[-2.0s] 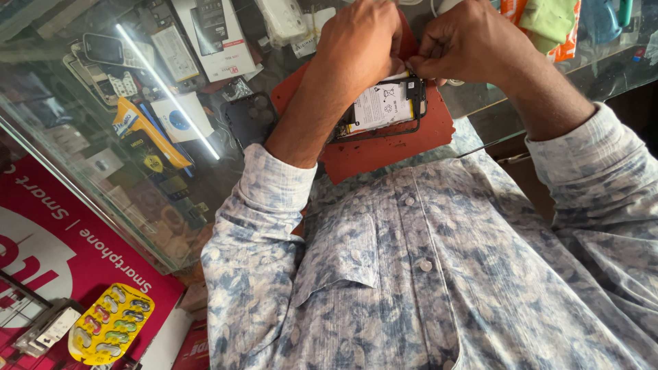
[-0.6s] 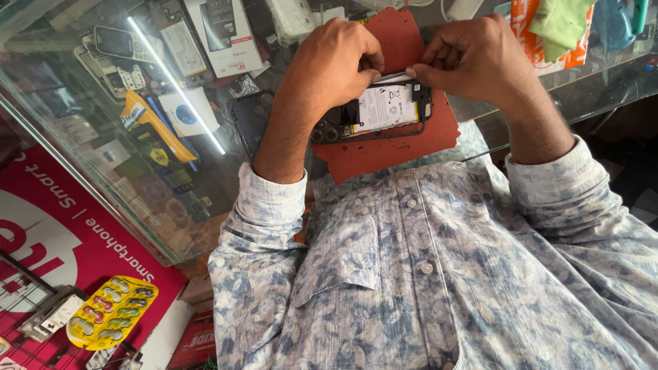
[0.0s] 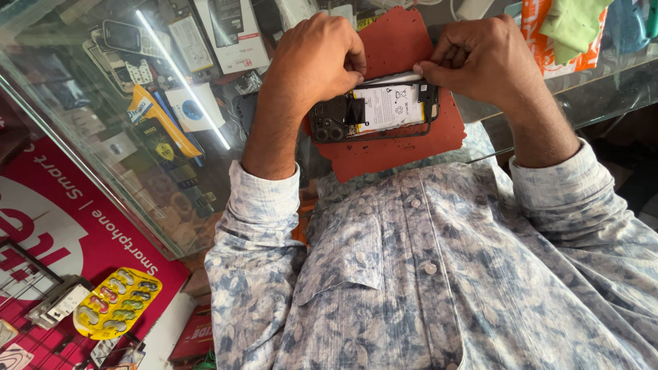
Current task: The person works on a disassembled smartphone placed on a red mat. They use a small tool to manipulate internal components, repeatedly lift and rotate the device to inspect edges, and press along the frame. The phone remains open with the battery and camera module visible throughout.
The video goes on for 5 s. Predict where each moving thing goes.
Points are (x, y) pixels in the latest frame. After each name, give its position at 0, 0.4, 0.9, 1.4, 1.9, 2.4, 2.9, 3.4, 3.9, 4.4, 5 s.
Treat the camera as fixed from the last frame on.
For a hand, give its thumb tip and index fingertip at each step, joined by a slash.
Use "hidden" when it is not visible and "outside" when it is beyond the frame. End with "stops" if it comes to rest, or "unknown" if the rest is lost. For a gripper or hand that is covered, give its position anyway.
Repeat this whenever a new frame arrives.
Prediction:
left hand: (354, 74)/(355, 69) (359, 76)/(359, 69) (354, 78)/(358, 70) (372, 72)/(373, 67) (374, 72)/(380, 62) (364, 69)/(374, 60) (365, 82)/(371, 65) (365, 87)/(373, 69) (369, 86)/(370, 68) (368, 78)/(373, 60) (371, 65)/(375, 49)
right hand: (423, 65)/(444, 64) (425, 65)/(445, 66) (424, 66)/(446, 65) (421, 69)/(445, 65) (422, 69)/(444, 63) (421, 70)/(445, 64) (422, 72)/(447, 66) (416, 75)/(442, 72) (415, 78)/(439, 73) (407, 84)/(404, 70) (411, 75)/(411, 68)

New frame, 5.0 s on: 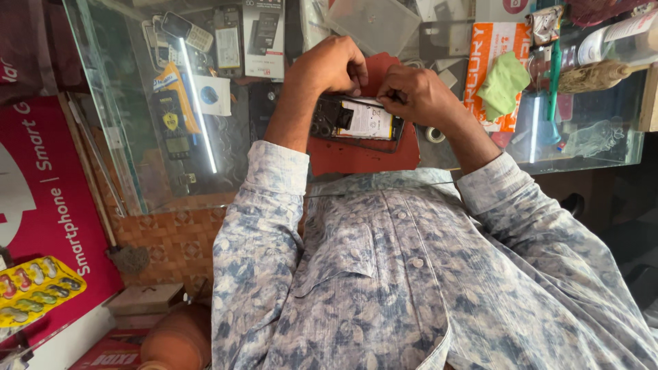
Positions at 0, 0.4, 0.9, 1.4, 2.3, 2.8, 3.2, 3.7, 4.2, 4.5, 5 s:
left hand: (354, 92)/(360, 81) (359, 98)/(361, 84) (360, 99)/(364, 83) (366, 95)/(366, 80) (369, 92)/(366, 83) (371, 93)/(366, 83) (372, 96)/(369, 81) (377, 99)/(372, 86) stops
right hand: (384, 104)/(385, 97) (383, 104)/(384, 98) (385, 104)/(387, 97) (420, 73)/(414, 74) (403, 108)/(404, 98) (398, 106)/(392, 93) (397, 105)/(394, 97) (394, 98)/(391, 95) (393, 100)/(398, 96) (390, 94)/(396, 94) (383, 92)/(387, 91)

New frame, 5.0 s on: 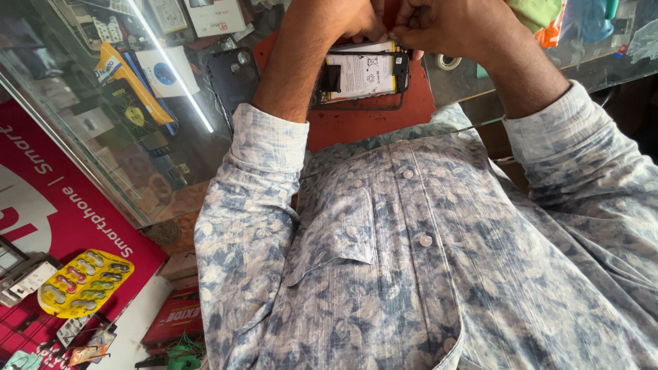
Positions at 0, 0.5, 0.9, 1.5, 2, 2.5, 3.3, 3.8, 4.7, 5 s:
left hand: (380, 37)/(372, 23) (384, 36)/(374, 21) (379, 37)/(372, 21) (378, 39)/(373, 21) (379, 38)/(373, 21) (337, 35)/(333, 22) (337, 43)/(331, 32) (349, 35)/(345, 27) (387, 34)/(382, 22) (392, 34)/(388, 22)
right hand: (386, 33)/(390, 30) (394, 33)/(404, 30) (397, 33)/(401, 33) (388, 36)/(396, 31) (388, 38)/(399, 28) (407, 31)/(410, 31) (409, 33)/(417, 30) (411, 32)/(417, 30) (409, 25)/(411, 25) (408, 26)/(406, 27)

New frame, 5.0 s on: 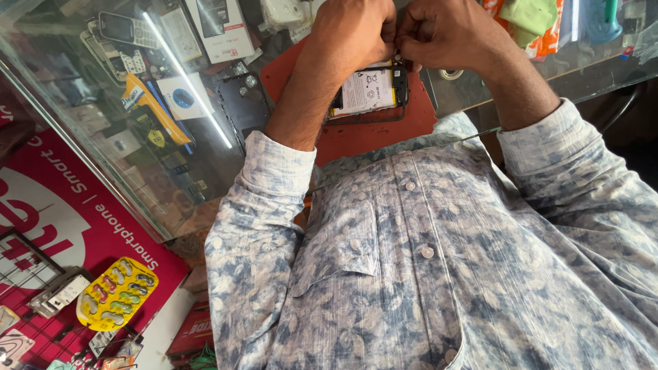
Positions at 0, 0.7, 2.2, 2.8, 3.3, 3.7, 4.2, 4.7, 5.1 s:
opened black smartphone: (352, 91) (347, 90) (338, 100) (343, 98) (344, 96) (344, 97) (344, 98) (344, 96) (346, 93)
left hand: (386, 47)/(381, 37) (383, 46)/(374, 37) (327, 146)/(278, 62) (314, 138)/(294, 89) (314, 138)/(292, 86) (314, 139)/(293, 88) (312, 142)/(295, 88) (317, 135)/(295, 85) (316, 134)/(294, 85)
right hand: (396, 42)/(395, 42) (398, 57)/(404, 44) (393, 135)/(382, 75) (397, 123)/(384, 52) (403, 118)/(388, 51) stops

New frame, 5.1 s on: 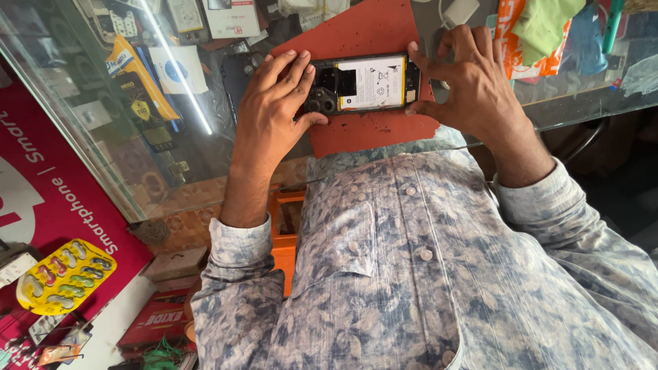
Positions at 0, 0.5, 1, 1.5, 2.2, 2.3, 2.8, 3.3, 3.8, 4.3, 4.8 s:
opened black smartphone: (362, 84) (364, 83) (363, 71) (356, 67) (360, 56) (362, 53) (365, 90) (377, 92) (365, 96) (358, 104) (353, 137)
left hand: (325, 122)/(312, 68) (322, 115)/(310, 65) (320, 86)/(318, 61) (323, 73)/(326, 54) (328, 75)/(310, 35) (320, 67)/(314, 41) (358, 103)/(355, 83) (369, 109)/(363, 83) (363, 122)/(348, 83) (341, 121)/(335, 99) (322, 147)/(325, 131)
right hand: (413, 117)/(411, 54) (406, 126)/(398, 65) (407, 75)/(386, 58) (394, 65)/(386, 55) (389, 50)/(389, 41) (392, 48)/(395, 38) (388, 102)/(393, 63) (426, 83)/(428, 65) (401, 85)/(398, 82) (390, 106)/(385, 85) (392, 124)/(391, 108)

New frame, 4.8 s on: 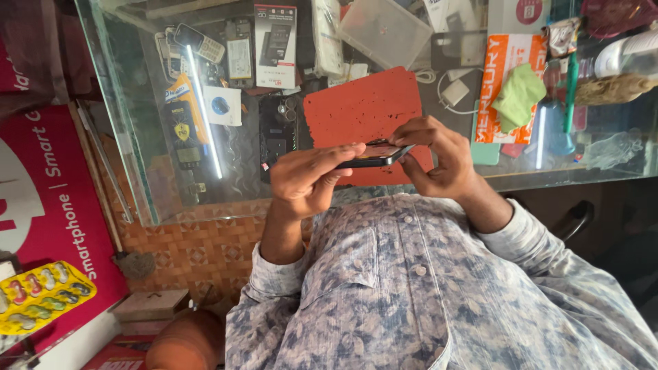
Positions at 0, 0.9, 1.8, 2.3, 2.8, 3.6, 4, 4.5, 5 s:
opened black smartphone: (368, 157) (381, 137) (377, 130) (371, 131) (364, 132) (373, 169) (376, 186) (383, 170) (390, 156)
left hand: (342, 162)/(348, 147) (371, 150)/(365, 138) (357, 138)/(360, 124) (372, 147)/(369, 124) (380, 129)/(381, 128) (322, 188)/(320, 170) (329, 209)/(324, 189) (344, 184)/(343, 170) (391, 177)/(384, 149)
right hand: (399, 154)/(401, 138) (411, 133)/(411, 124) (406, 133)/(409, 125) (398, 134)/(395, 120) (398, 130)/(397, 122) (413, 159)/(415, 149) (416, 168)/(418, 161) (415, 158)/(416, 145) (408, 153)/(414, 148)

